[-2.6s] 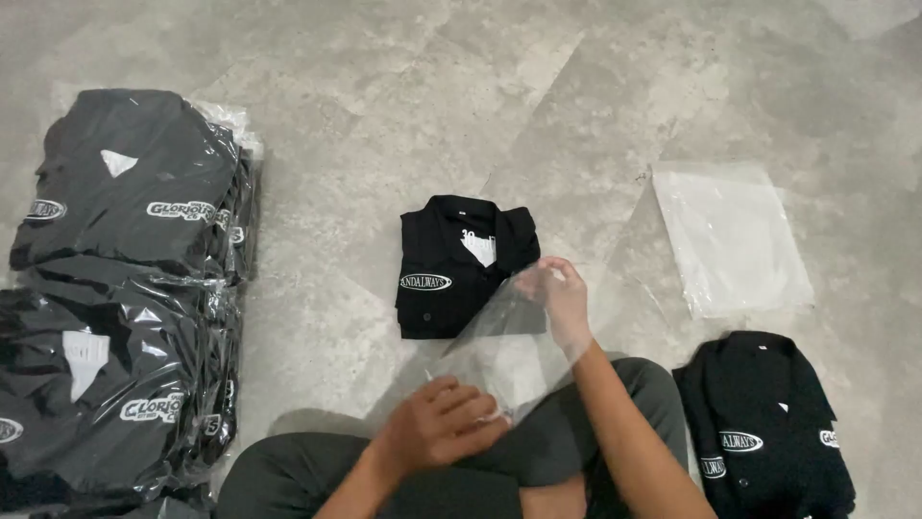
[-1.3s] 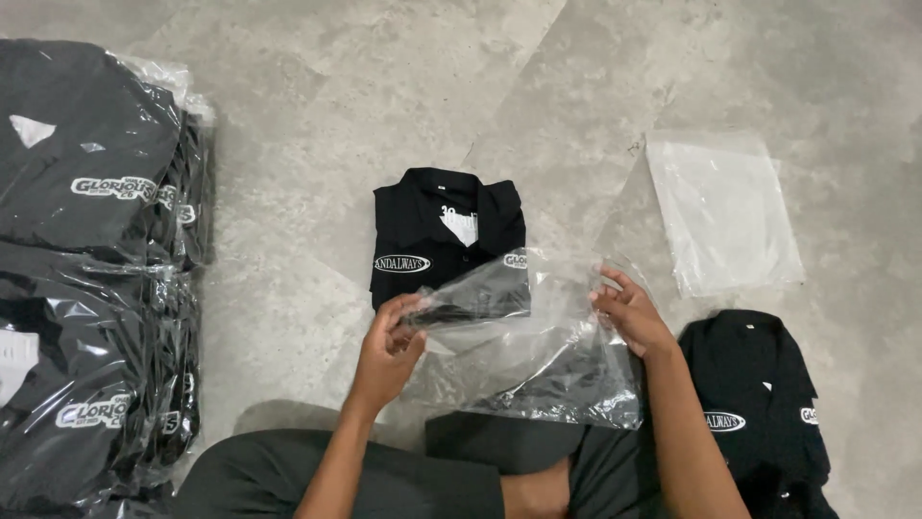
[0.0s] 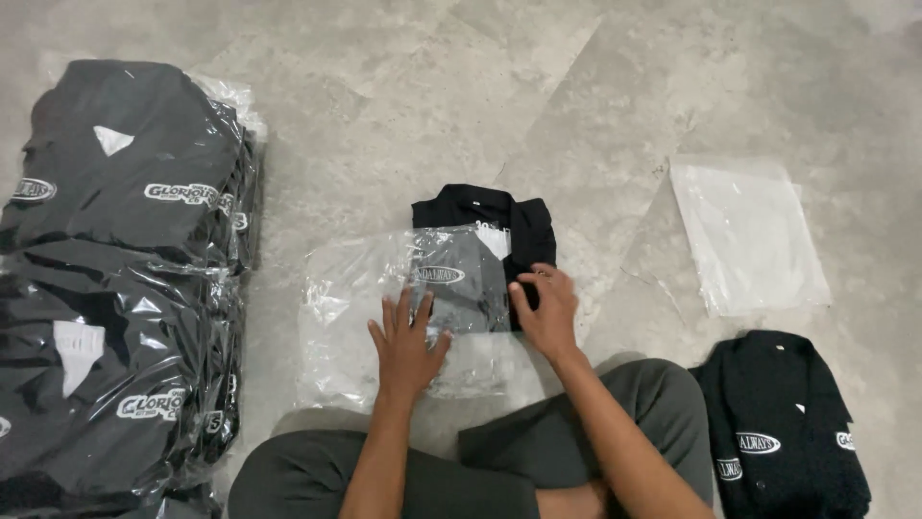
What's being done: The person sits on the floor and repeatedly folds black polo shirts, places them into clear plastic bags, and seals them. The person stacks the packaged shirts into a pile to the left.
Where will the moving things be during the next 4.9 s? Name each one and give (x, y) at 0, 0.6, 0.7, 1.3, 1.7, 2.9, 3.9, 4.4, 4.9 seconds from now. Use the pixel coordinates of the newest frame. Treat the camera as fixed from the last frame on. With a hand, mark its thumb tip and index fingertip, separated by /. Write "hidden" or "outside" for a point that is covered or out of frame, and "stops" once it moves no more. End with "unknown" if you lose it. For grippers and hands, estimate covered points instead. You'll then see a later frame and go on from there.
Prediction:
folded black polo shirt: (483, 261) (497, 282) (507, 281) (551, 279) (552, 276) (586, 206) (573, 266) stops
clear plastic bag: (403, 314) (395, 316) (394, 316) (378, 321) (379, 315) (387, 321) (388, 318) (386, 319) (391, 312)
left hand: (446, 332)/(430, 294) (439, 344)/(424, 296) (438, 343)/(418, 293) (425, 344)/(399, 301) (430, 343)/(406, 299) (431, 341)/(408, 301) (432, 339)/(410, 298) (431, 340)/(410, 300) (436, 341)/(417, 298)
right hand: (515, 283)/(520, 280) (526, 287)/(536, 293) (543, 291)/(552, 295) (566, 320)/(546, 360) (559, 271)/(547, 226) (600, 208)/(587, 186) (563, 300)/(564, 263) (562, 287)/(561, 255) (568, 289)/(604, 245)

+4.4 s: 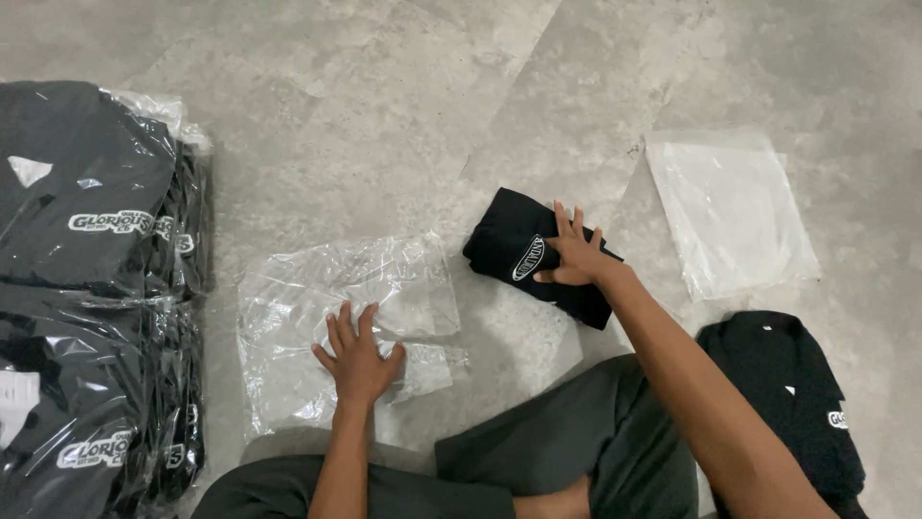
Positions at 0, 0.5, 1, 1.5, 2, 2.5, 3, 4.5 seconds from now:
folded black polo shirt: (543, 257) (548, 260) (547, 278) (538, 293) (480, 308) (473, 312) (470, 314) (433, 310)
clear plastic bag: (350, 332) (353, 324) (353, 318) (350, 318) (321, 284) (323, 273) (323, 269) (296, 285)
left hand: (399, 349)/(374, 309) (403, 350)/(380, 306) (401, 347)/(385, 306) (439, 357)/(411, 323) (394, 343)/(388, 339) (376, 321)/(373, 319) (391, 329)/(375, 316) (362, 303)/(360, 303)
right hand: (534, 280)/(533, 246) (539, 283)/(576, 232) (538, 292)/(571, 254) (531, 310)/(560, 269) (489, 342)/(504, 277) (492, 346)/(501, 286) (488, 350)/(496, 290) (471, 356)/(440, 296)

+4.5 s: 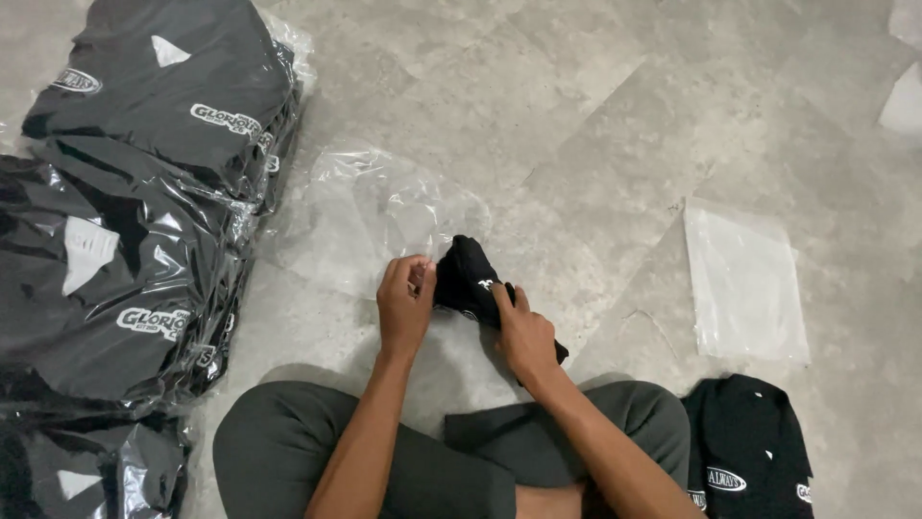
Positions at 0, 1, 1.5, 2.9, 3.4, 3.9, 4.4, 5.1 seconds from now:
folded black polo shirt: (483, 293) (460, 256) (459, 261) (378, 200) (389, 218) (421, 227) (417, 215) (424, 219)
clear plastic bag: (377, 231) (404, 204) (407, 221) (386, 209) (394, 228) (425, 238) (422, 231) (432, 239)
left hand: (431, 264)/(427, 265) (458, 278)/(454, 272) (437, 307)/(384, 299) (419, 315)/(395, 298) (419, 320)/(390, 312) (431, 331)/(418, 323) (434, 327)/(410, 320) (376, 323)/(353, 320)
right hand: (506, 344)/(494, 281) (471, 289)/(480, 255) (458, 288)/(481, 238) (394, 211)/(403, 176) (388, 244)/(409, 200) (391, 280)/(422, 223) (386, 264)/(410, 205) (545, 301)/(540, 292)

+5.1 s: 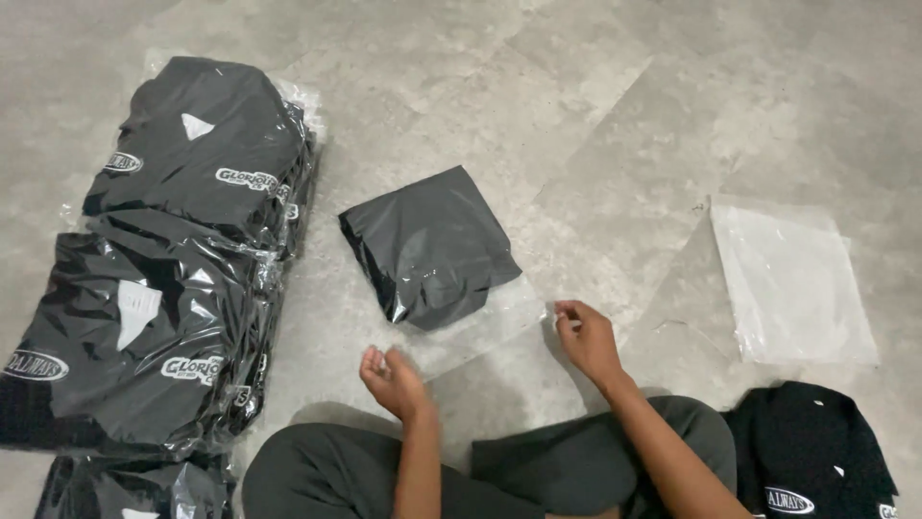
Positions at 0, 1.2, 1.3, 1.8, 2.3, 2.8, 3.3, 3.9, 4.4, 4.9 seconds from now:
folded black polo shirt: (431, 247) (472, 233) (469, 234) (470, 235) (468, 234) (468, 233) (466, 234) (463, 228) stops
clear plastic bag: (441, 265) (475, 250) (472, 251) (472, 249) (468, 236) (468, 236) (466, 236) (463, 229) stops
left hand: (392, 351)/(372, 349) (401, 341)/(423, 322) (405, 344)/(420, 336) (409, 352)/(415, 345) (405, 309)/(401, 310) (408, 283)/(407, 287) (403, 284)/(390, 294) (461, 272)/(456, 235) (469, 260)/(469, 224) (471, 260)/(469, 225)
right hand: (560, 316)/(554, 307) (573, 321)/(572, 317) (569, 322)/(572, 322) (560, 324)/(569, 327) (558, 286)/(560, 287) (545, 270)/(546, 273) (544, 273)/(552, 272) (496, 263)/(498, 228) (472, 263)/(467, 221) (472, 263)/(467, 220)

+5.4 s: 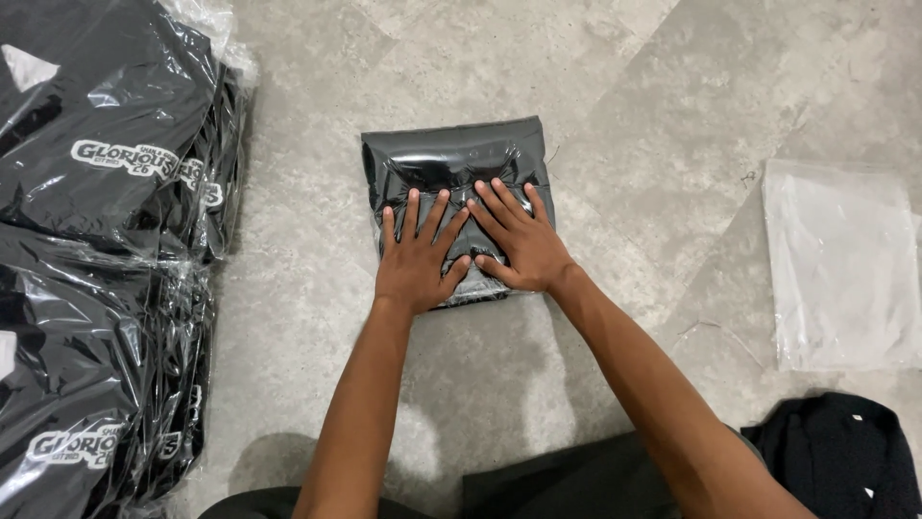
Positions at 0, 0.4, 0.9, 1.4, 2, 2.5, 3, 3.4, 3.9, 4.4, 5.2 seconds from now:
folded black polo shirt: (458, 211) (458, 211) (457, 212) (456, 212) (454, 211) (460, 217) (499, 285) (489, 320) (507, 334) (498, 319) (496, 344)
clear plastic bag: (458, 212) (458, 213) (457, 213) (456, 214) (454, 212) (460, 220) (499, 285) (489, 320) (507, 334) (498, 319) (496, 344)
right hand: (473, 261)/(465, 204) (471, 260)/(464, 203) (470, 260)/(463, 202) (470, 259)/(464, 201) (489, 231)/(477, 192) (508, 155)/(525, 145) (601, 322)/(604, 309) (595, 373)/(591, 363) (534, 340)/(532, 297) (498, 329)/(502, 273) (543, 316)/(552, 313)

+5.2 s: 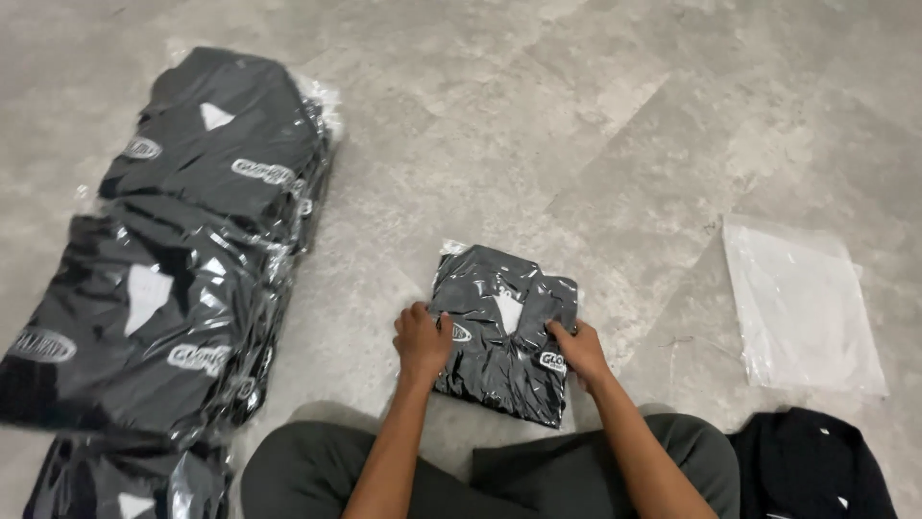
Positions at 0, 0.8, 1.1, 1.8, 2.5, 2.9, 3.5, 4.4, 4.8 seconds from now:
folded black polo shirt: (503, 334) (142, 432) outside outside outside outside hidden hidden hidden
clear plastic bag: (503, 334) (142, 432) outside outside outside outside hidden hidden hidden
folded black polo shirt: (814, 471) (814, 471) (814, 471) (814, 471) (814, 471) (814, 471) (814, 471) (786, 507) (807, 511)
left hand: (445, 315)/(427, 309) (54, 395)/(16, 374) outside (30, 510)/outside outside/(33, 495) (325, 432)/(297, 381) outside (747, 514)/(715, 491) (774, 496)/(727, 464)
right hand: (542, 320)/(550, 323) (242, 369)/(264, 368) outside/(166, 517) (191, 509)/(235, 436) outside/(166, 486) (306, 434)/(297, 391) (811, 510)/(821, 494) outside outside

